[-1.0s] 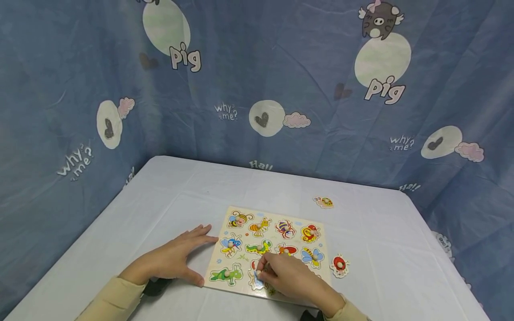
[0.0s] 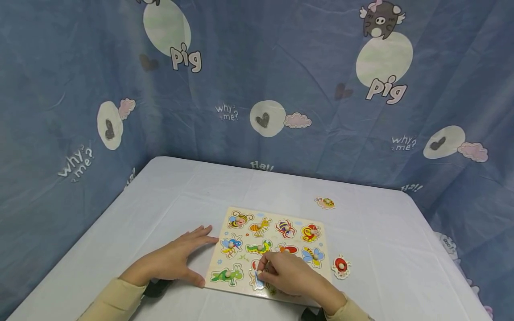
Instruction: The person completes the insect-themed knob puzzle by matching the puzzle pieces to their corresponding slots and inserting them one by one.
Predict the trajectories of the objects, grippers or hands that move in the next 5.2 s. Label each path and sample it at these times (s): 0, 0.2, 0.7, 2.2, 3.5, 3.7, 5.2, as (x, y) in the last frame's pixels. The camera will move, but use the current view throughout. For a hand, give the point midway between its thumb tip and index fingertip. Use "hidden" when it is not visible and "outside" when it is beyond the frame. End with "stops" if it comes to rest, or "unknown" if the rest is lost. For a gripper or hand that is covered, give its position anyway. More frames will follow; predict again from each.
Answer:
right hand: (251, 275) (251, 275) (251, 275) (307, 211) (320, 200) (319, 201) (324, 208)

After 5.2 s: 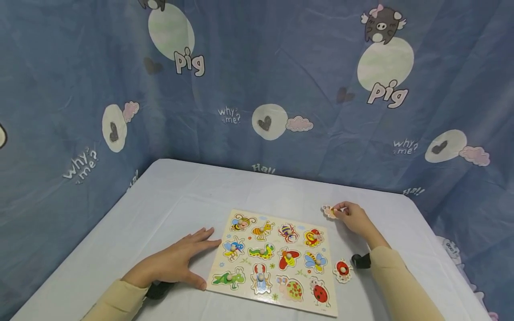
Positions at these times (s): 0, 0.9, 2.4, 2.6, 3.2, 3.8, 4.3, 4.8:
snail puzzle piece: (332, 212) (335, 220) (323, 244) (318, 248) (306, 261) (293, 279) (290, 287) (289, 289)
right hand: (326, 211) (328, 219) (315, 242) (311, 247) (300, 259) (286, 276) (283, 285) (282, 288)

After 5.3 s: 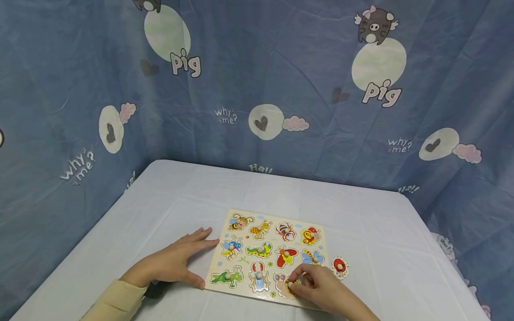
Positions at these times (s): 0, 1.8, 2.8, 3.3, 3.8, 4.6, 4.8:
right hand: (282, 283) (334, 263) (328, 268) (333, 266) stops

